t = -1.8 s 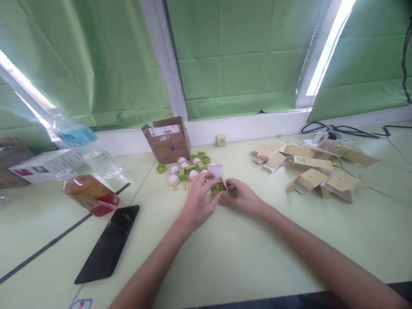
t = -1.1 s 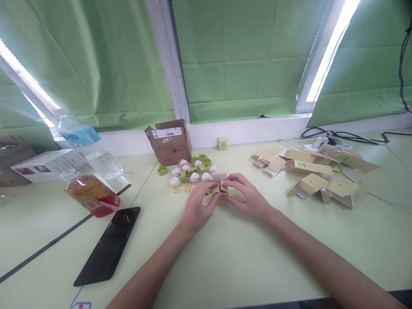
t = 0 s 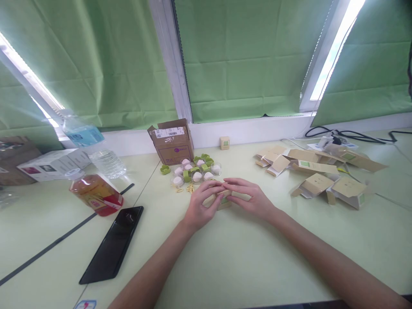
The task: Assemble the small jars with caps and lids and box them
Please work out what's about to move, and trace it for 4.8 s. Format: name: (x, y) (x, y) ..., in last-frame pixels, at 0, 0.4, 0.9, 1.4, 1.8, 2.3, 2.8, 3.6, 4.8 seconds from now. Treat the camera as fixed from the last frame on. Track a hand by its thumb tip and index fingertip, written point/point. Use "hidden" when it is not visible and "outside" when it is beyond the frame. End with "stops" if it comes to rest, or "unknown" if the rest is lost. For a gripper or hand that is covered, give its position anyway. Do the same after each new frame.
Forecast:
small tan cardboard box: (223, 197) (224, 196) (224, 196) (225, 197) (224, 195) (223, 193) (223, 189) (242, 176) (223, 135)
left hand: (222, 196)/(227, 191) (223, 197)/(227, 193) (224, 201)/(227, 197) (222, 199)/(232, 192) (224, 198)/(228, 197) (223, 197)/(228, 195) (222, 194)/(222, 188) (234, 211)/(234, 191) (239, 222)/(243, 203)
right hand: (230, 198)/(222, 185) (229, 194)/(222, 188) (232, 198)/(221, 191) (232, 197)/(226, 196) (230, 201)/(222, 202) (225, 203)/(221, 181) (228, 194)/(224, 188) (238, 179)/(246, 165) (223, 138)/(228, 128)

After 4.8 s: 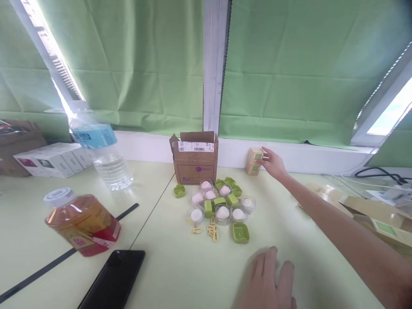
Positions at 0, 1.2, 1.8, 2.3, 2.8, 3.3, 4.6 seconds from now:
green square lid: (241, 233) (241, 233) (241, 233) (241, 233) (241, 237) (257, 301) (290, 304)
small yellow plastic piece: hidden hidden hidden hidden hidden (260, 262) (292, 289)
left hand: (287, 306)/(290, 269) (290, 301)/(296, 272) (247, 245)/(247, 221) (220, 241)/(224, 222) (221, 235)/(222, 230) (258, 264)/(259, 262) (308, 300)/(286, 288)
right hand: (256, 160)/(262, 149) (253, 186)/(262, 178) (277, 250)/(273, 225) (272, 251)/(269, 241) (241, 250)/(244, 252) outside/(256, 257) (293, 301)/(286, 297)

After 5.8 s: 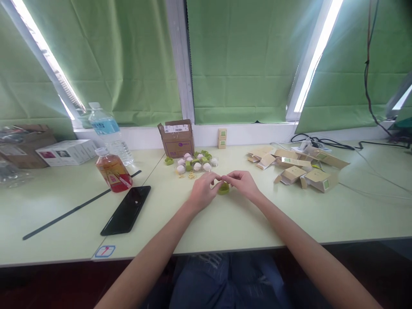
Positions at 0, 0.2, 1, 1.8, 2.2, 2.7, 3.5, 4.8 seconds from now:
green square lid: (223, 188) (220, 186) (218, 182) (218, 178) (219, 178) (219, 180) (216, 178) (219, 184)
left hand: (223, 184)/(222, 182) (227, 194)/(222, 186) (224, 187)/(218, 182) (219, 180)/(217, 177) (220, 179)/(218, 176) (220, 181)/(220, 177) (222, 184)/(215, 178) (224, 191)/(220, 183)
right hand: (223, 177)/(224, 182) (222, 182)/(224, 184) (222, 180)/(218, 182) (221, 180)/(221, 182) (224, 179)/(221, 178) (225, 178)/(221, 179) (222, 180)/(218, 176) (225, 183)/(223, 189)

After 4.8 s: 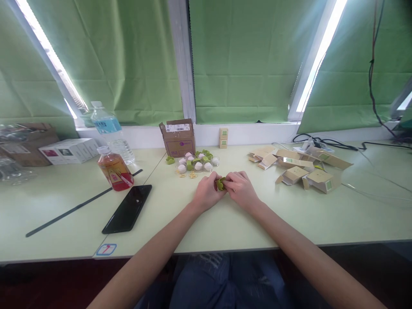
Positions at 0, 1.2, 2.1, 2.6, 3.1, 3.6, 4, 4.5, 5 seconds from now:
green square lid: (220, 184) (223, 179) (223, 180) (222, 180) (222, 180) (219, 176) (215, 176) (216, 181) (218, 181)
left hand: (225, 190)/(221, 183) (226, 186)/(226, 174) (229, 187)/(225, 176) (221, 183)/(224, 181) (220, 185)/(222, 184) (218, 179)/(215, 176) (217, 179)/(215, 177) (219, 182)/(216, 181) (222, 182)/(219, 181)
right hand: (226, 182)/(224, 189) (224, 179)/(220, 175) (226, 181)/(221, 179) (225, 184)/(219, 180) (226, 184)/(219, 181) (221, 182)/(218, 173) (222, 177)/(219, 177) (222, 183)/(222, 184) (224, 180)/(223, 183)

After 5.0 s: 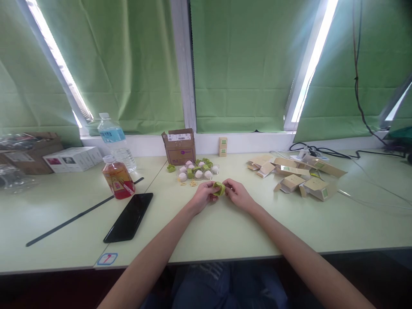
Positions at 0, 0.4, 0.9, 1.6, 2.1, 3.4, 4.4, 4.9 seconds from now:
green square lid: (219, 189) (222, 185) (227, 185) stops
small clear jar with pale pink contents: (199, 174) (199, 174) (199, 174) (206, 174) (211, 175) (219, 174) (224, 180) (225, 182)
left hand: (223, 190)/(219, 189) (220, 184)/(217, 182) (194, 181)/(197, 179) (211, 171)/(209, 172) (211, 173)/(209, 173) (222, 172)/(217, 168) (228, 181)/(224, 177) (227, 182)/(228, 180)
right hand: (225, 188)/(223, 191) (228, 186)/(227, 189) (236, 188)/(229, 183) (228, 190)/(225, 179) (227, 190)/(224, 178) (224, 190)/(225, 180) (222, 191)/(227, 182) (223, 190)/(224, 180)

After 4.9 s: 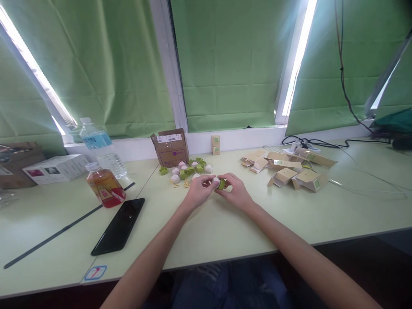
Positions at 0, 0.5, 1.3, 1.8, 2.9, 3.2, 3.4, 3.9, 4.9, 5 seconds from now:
green square lid: (221, 184) (222, 182) (223, 185) (223, 186) (219, 178) (212, 176) (214, 179) (212, 178) (213, 181) (213, 182)
left hand: (219, 181)/(220, 179) (219, 181)/(223, 182) (218, 183)/(221, 186) (217, 184)/(220, 190) (221, 180)/(219, 175) (218, 175)/(206, 176) (223, 178)/(212, 176) (222, 180)/(221, 172) (217, 188)/(220, 187) (217, 187)/(221, 183)
right hand: (216, 189)/(216, 180) (217, 187)/(216, 177) (217, 189)/(219, 183) (218, 190)/(219, 183) (220, 189)/(217, 171) (216, 187)/(216, 176) (218, 186)/(216, 178) (220, 186)/(215, 175) (218, 188)/(212, 180) (219, 187)/(213, 180)

